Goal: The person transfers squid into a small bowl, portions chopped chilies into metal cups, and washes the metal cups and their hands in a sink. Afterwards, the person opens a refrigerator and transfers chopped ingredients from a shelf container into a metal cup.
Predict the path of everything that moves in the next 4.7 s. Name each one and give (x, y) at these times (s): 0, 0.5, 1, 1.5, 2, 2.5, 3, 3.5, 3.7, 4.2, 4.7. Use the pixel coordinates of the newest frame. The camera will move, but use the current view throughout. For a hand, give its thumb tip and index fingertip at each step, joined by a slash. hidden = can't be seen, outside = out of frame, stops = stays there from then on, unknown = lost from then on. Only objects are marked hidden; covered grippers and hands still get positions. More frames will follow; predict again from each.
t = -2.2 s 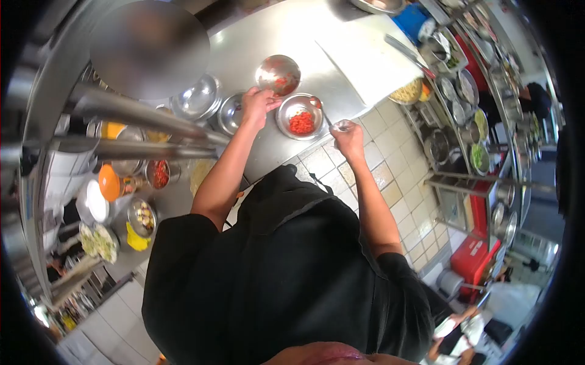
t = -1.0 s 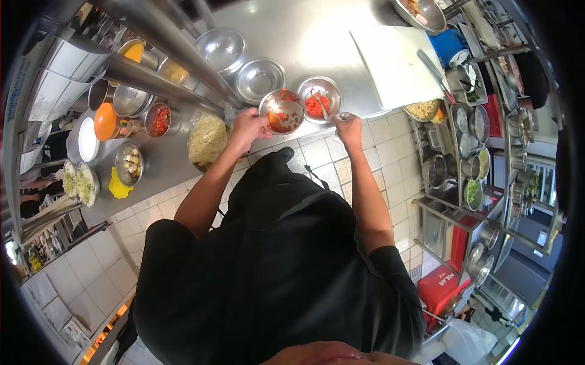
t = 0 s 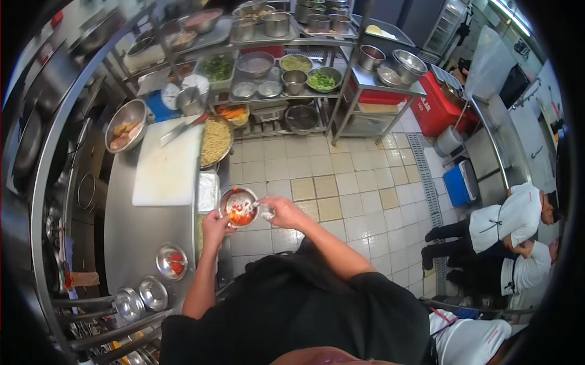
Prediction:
small metal cup with chili residue: (239, 207) (373, 165) (431, 206) (459, 217) (490, 163) (496, 158) (501, 193) (496, 216) (493, 214) (492, 176) (465, 112)
left hand: (229, 217)/(224, 221) (316, 165)/(312, 169) (314, 168)/(311, 170) (427, 131)/(425, 131) (435, 141)/(432, 141) (474, 145)/(474, 145) (483, 154)/(482, 155) (497, 182)/(497, 183) (488, 177)/(487, 178) (449, 138)/(446, 138) (443, 93)/(442, 93)
right hand: (269, 216)/(261, 202) (376, 177)/(379, 175) (431, 207)/(432, 213) (458, 217)/(456, 221) (487, 166)/(490, 169) (495, 160)/(496, 164) (500, 192)/(499, 197) (496, 214)/(494, 218) (493, 213)/(492, 217) (491, 177)/(492, 180) (466, 115)/(467, 116)

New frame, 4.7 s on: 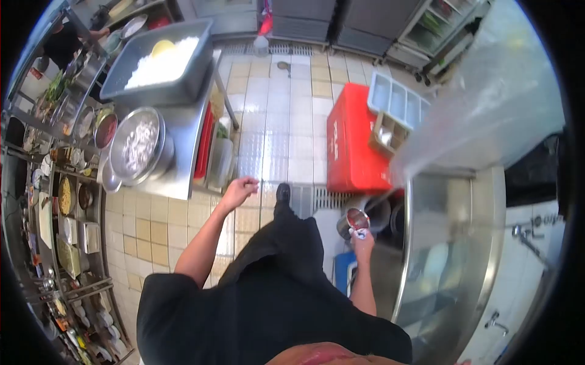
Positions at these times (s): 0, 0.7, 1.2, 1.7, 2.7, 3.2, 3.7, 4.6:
small metal cup with chili residue: (354, 224) (290, 31) (302, 17) outside (129, 23) (109, 38) (93, 46) (64, 63)
left hand: (254, 187)/(256, 185) (200, 39)/(199, 36) (201, 6)/(200, 5) (184, 5)/(182, 5) (141, 19)/(138, 22) (127, 42)/(125, 45) (87, 61)/(86, 63) (70, 84)/(70, 85)
right hand: (351, 231)/(356, 234) (301, 53)/(306, 54) (311, 34)/(316, 36) outside (135, 26)/(136, 26) (116, 41)/(117, 41) (100, 48)/(102, 47) (71, 67)/(72, 66)

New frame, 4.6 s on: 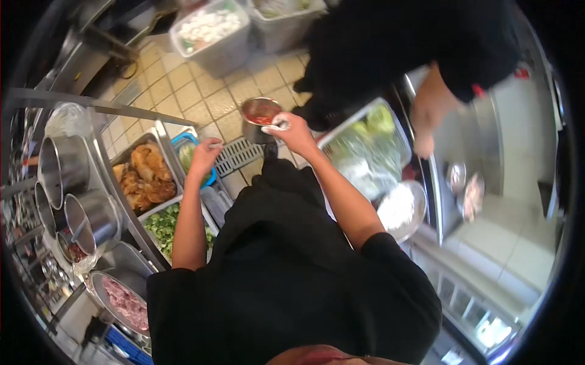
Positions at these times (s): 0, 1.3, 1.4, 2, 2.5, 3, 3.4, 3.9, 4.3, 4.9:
small metal cup with chili residue: (261, 120) (286, 2) outside (378, 7) (380, 32) (386, 24) stops
wide steel cup: hidden (355, 3) (355, 3) (355, 3) (355, 3) (355, 3) (356, 4) (395, 6) (418, 10) (410, 11)
left hand: (221, 148)/(219, 143) (225, 9)/(226, 11) outside outside outside outside (359, 6)/(357, 5) (392, 4)/(392, 5) (417, 6)/(418, 8) outside
right hand: (266, 131)/(273, 127) outside outside outside (388, 17)/(389, 22) (405, 21)/(405, 23) (419, 17)/(416, 18) (416, 6)/(413, 10) (411, 10)/(413, 10) (407, 9)/(409, 10)

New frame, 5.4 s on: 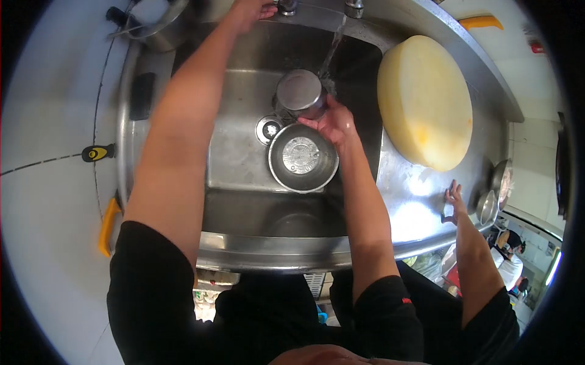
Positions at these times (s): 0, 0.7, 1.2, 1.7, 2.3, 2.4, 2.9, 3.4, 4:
wide steel cup: (301, 93) (272, 227) (261, 301) (395, 329) (443, 321) (454, 320) (499, 333) (486, 279) (481, 260)
glass refrigerator door: hidden hidden hidden hidden (510, 263) (510, 263) (510, 263) (510, 263) (530, 246)
left hand: outside (182, 258)/(178, 238) (243, 310)/(243, 306) (327, 325)/(327, 319) (441, 331)/(456, 320) (451, 328)/(465, 318) (495, 308)/(501, 301) (520, 241)/(524, 232) (520, 249)/(523, 245)
right hand: (327, 97)/(315, 97) (310, 251)/(294, 245) (293, 308)/(284, 312) (397, 338)/(397, 335) (444, 327)/(443, 323) (454, 326)/(453, 323) (496, 333)/(499, 329) (485, 285)/(485, 280) (487, 261)/(484, 262)

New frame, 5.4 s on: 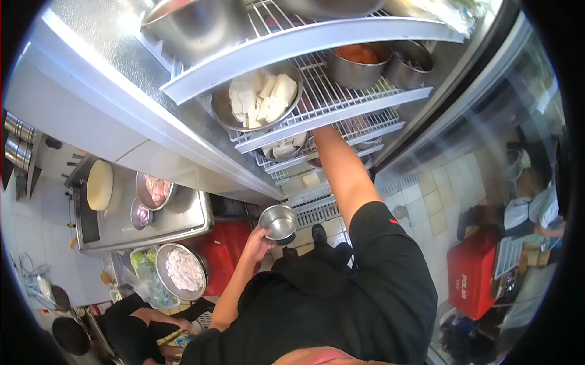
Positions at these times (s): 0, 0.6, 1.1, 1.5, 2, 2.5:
wide steel cup: (278, 224) (284, 222) (328, 186) (357, 182) (358, 185) (361, 191)
steel container of chopped chilies: hidden hidden (361, 135) (376, 150) (376, 156) (374, 167)
left hand: (269, 230)/(271, 222) (274, 229)/(276, 220) (317, 192)/(315, 183) (350, 184)/(346, 174) (353, 184)/(349, 174) (358, 186)/(354, 174)
right hand: (297, 91)/(302, 90) (323, 82)/(318, 86) (375, 145)/(370, 140) (394, 168)/(401, 147) (392, 172)/(398, 152) (391, 179)/(397, 159)

